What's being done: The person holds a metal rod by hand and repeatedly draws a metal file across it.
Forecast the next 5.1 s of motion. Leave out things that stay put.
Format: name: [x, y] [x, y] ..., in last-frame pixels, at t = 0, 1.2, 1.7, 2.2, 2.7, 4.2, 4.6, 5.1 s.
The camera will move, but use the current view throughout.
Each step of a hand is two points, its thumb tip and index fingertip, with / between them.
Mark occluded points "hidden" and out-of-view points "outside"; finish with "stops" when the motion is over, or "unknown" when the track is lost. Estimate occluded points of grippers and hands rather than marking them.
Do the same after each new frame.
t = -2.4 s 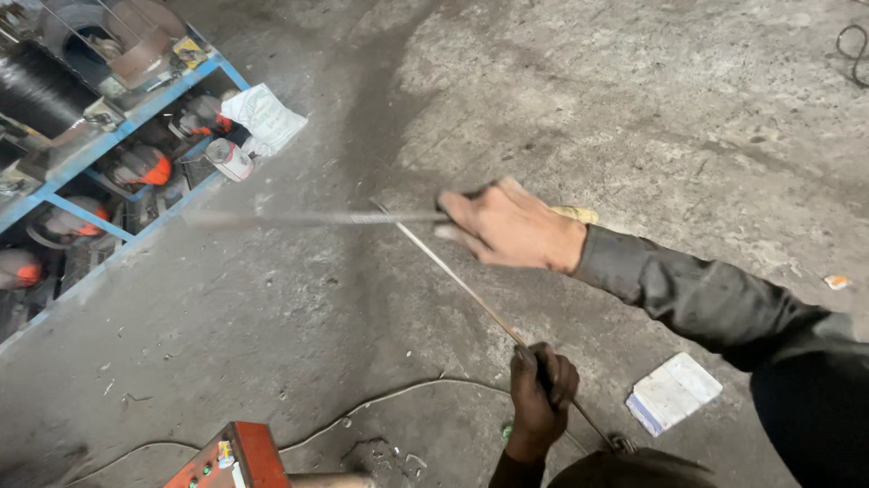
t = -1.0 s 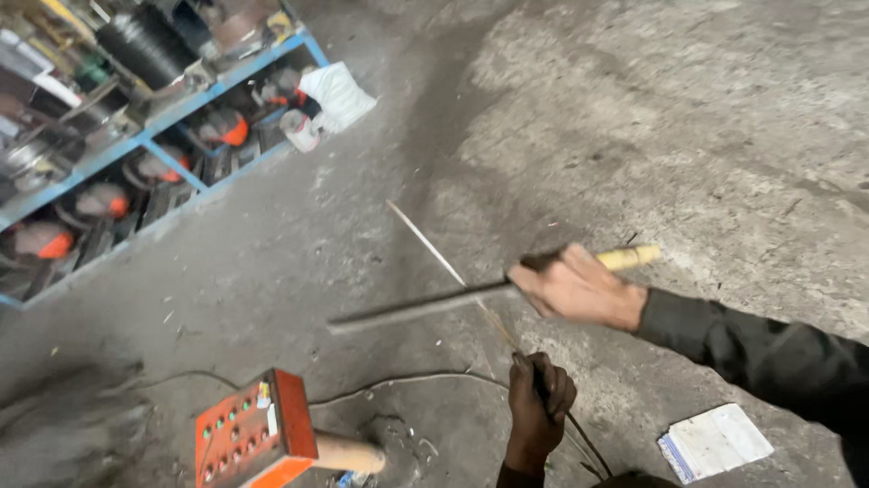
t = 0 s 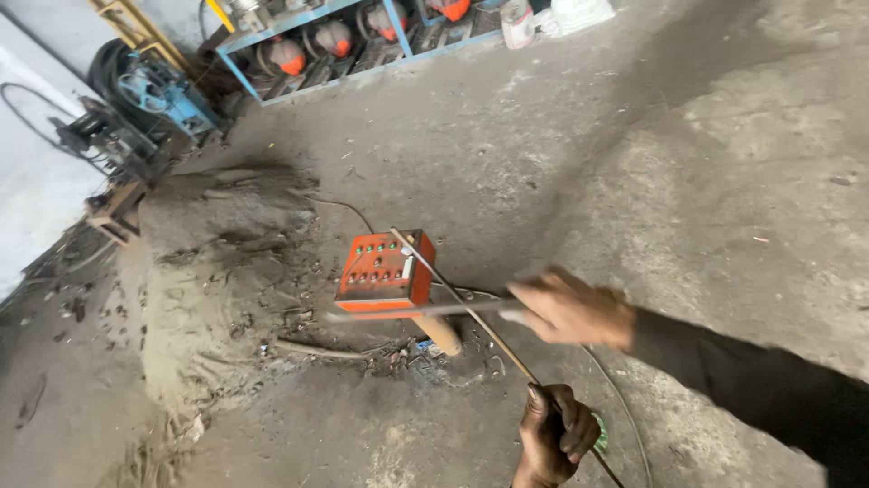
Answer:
flat metal file with yellow handle: [482, 305] [461, 211] [459, 182] [432, 167] [421, 158] [852, 131] outside outside
long thin metal rod: [486, 325] [531, 295] [507, 279] [492, 286] [493, 267] [745, 216] [862, 253] outside
left hand: [526, 385]/[565, 425] [549, 336]/[585, 374] [547, 349]/[568, 355] [540, 363]/[555, 362] [557, 356]/[568, 354] [724, 297]/[730, 339] [817, 337]/[818, 390] outside
right hand: [507, 315]/[512, 310] [509, 277]/[512, 276] [453, 214]/[461, 220] [417, 188]/[430, 173] [435, 201]/[445, 195] [862, 148]/[798, 121] outside outside

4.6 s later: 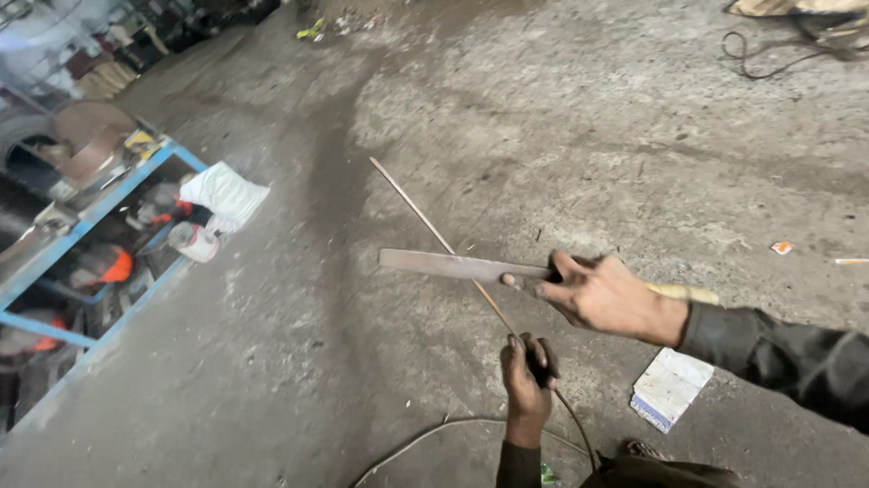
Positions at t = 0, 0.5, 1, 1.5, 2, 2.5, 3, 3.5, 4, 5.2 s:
flat metal file with yellow handle: [540, 275] [672, 270] [808, 301] [708, 114] [641, 186] [653, 259] [635, 225] [585, 114] [533, 275] [606, 264]
long thin metal rod: [468, 274] [577, 253] [713, 268] [668, 261] [614, 242] [595, 242] [598, 243] [624, 256] [516, 289] [531, 272]
left hand: [502, 333]/[535, 360] [606, 335]/[636, 358] [698, 349]/[717, 383] [667, 341]/[686, 378] [629, 318]/[651, 346] [605, 317]/[632, 353] [616, 321]/[641, 347] [632, 348]/[655, 365] [557, 363]/[593, 402] [561, 347]/[593, 357]
right hand: [548, 300]/[523, 282] [676, 301]/[632, 265] [776, 310]/[741, 267] [713, 172]/[705, 123] [660, 224]/[641, 190] [634, 275]/[612, 246] [640, 243]/[627, 225] [616, 186]/[616, 162] [543, 285]/[513, 268] [605, 287]/[565, 263]

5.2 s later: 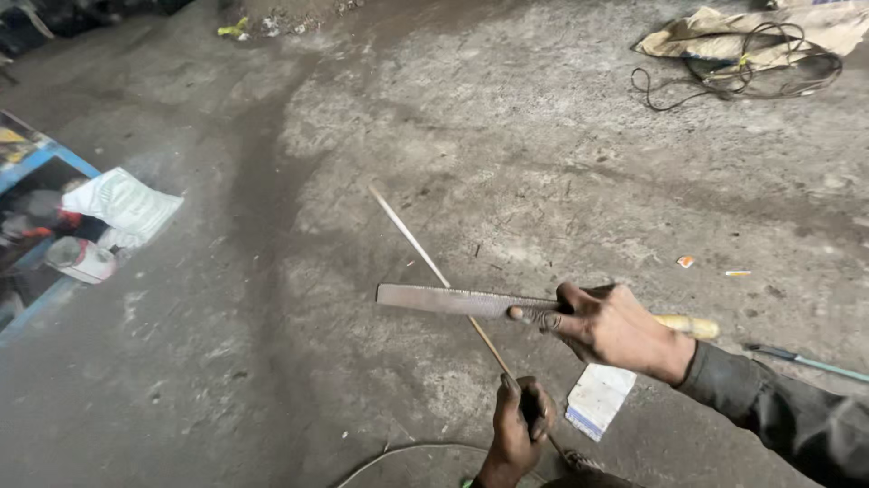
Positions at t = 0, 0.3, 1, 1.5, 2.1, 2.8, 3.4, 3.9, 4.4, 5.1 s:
flat metal file with yellow handle: [543, 309] [495, 261] [310, 300] outside outside outside outside outside outside hidden
long thin metal rod: [464, 309] [471, 317] [408, 384] outside outside outside outside outside outside hidden
left hand: [500, 387]/[531, 394] [505, 382]/[541, 393] [471, 431]/[512, 466] outside outside outside outside outside outside outside
right hand: [543, 332]/[502, 312] [511, 295]/[481, 268] [370, 321]/[334, 302] outside outside outside outside outside outside unknown

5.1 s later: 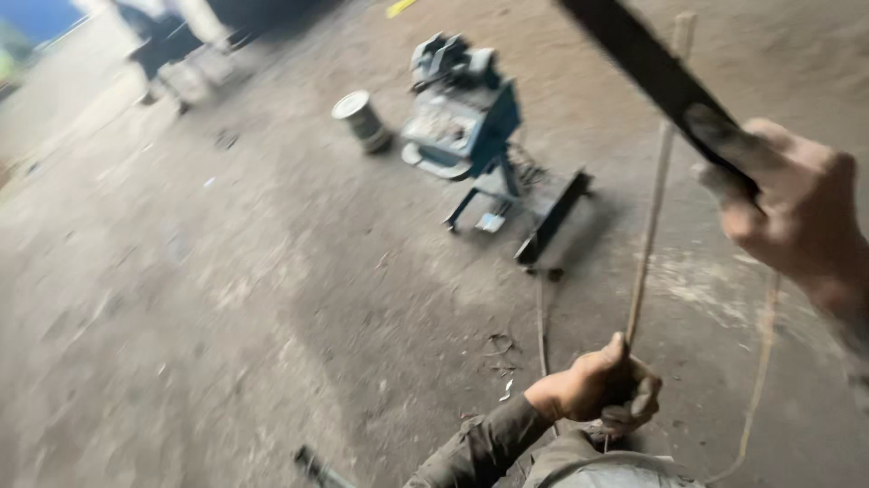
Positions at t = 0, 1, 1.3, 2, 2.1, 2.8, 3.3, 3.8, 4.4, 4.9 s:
flat metal file with yellow handle: [693, 108] [250, 356] [226, 382] outside outside outside outside outside outside outside
long thin metal rod: [649, 237] [233, 368] [217, 434] outside outside outside outside outside outside outside
left hand: [608, 337]/[621, 418] [279, 398]/[340, 417] [280, 426]/[338, 423] outside/[387, 474] outside outside outside outside outside outside
right hand: [640, 249]/[617, 242] [256, 361]/[225, 369] [237, 383]/[197, 401] outside outside outside outside outside outside outside

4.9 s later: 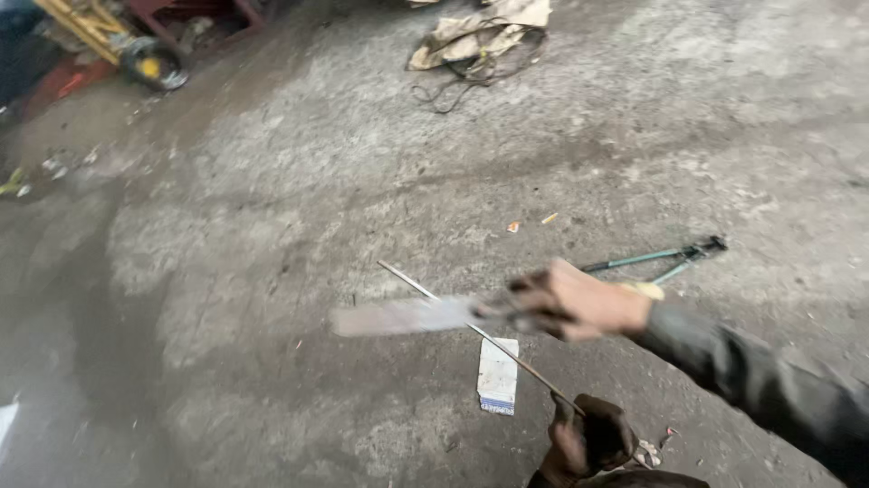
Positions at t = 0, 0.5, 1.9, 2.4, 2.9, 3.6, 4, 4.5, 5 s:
flat metal file with yellow handle: [496, 308] [591, 316] [825, 172] outside [778, 225] [617, 308] [557, 324] [564, 313] [453, 271]
long thin metal rod: [502, 350] [519, 315] [688, 269] [714, 272] [709, 289] [541, 314] [524, 325] [526, 342] [520, 333]
left hand: [554, 383]/[622, 439] [562, 355]/[632, 422] [699, 336]/[748, 404] [712, 338]/[748, 402] [714, 354]/[750, 427] [583, 360]/[648, 419] [558, 359]/[629, 392] [564, 367]/[635, 413] [558, 374]/[624, 426]
right hand: [516, 328]/[494, 318] [592, 332]/[561, 320] [789, 178]/[787, 135] [839, 319]/[855, 301] [787, 225]/[798, 221] [608, 313]/[631, 303] [549, 329]/[561, 313] [555, 305]/[571, 294] [486, 275]/[487, 268]

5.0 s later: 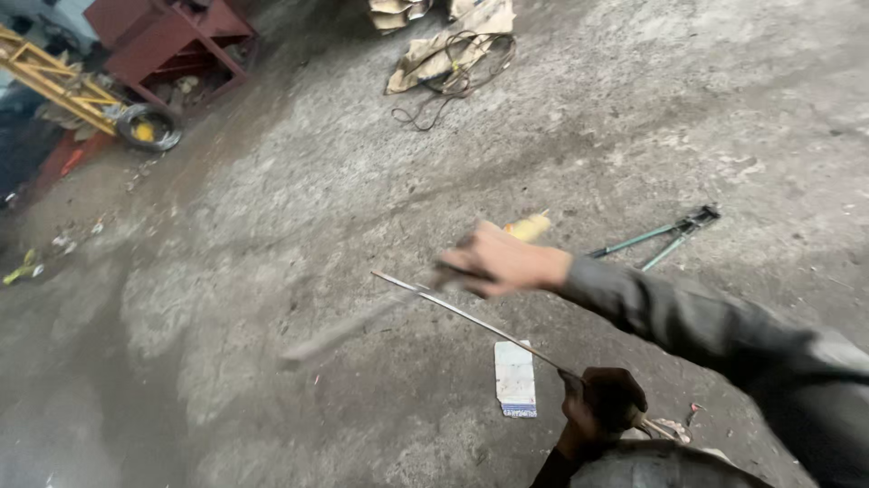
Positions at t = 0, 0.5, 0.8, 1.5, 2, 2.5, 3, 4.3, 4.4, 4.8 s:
flat metal file with yellow handle: [424, 287] [553, 180] outside hidden outside outside outside outside outside outside
long thin metal rod: [502, 335] [583, 279] [830, 263] hidden outside outside outside outside outside outside
left hand: [543, 368]/[615, 408] [629, 335]/[695, 398] [817, 332]/[836, 429] outside outside outside outside outside outside outside
right hand: [454, 286]/[456, 279] [578, 189]/[586, 176] outside unknown

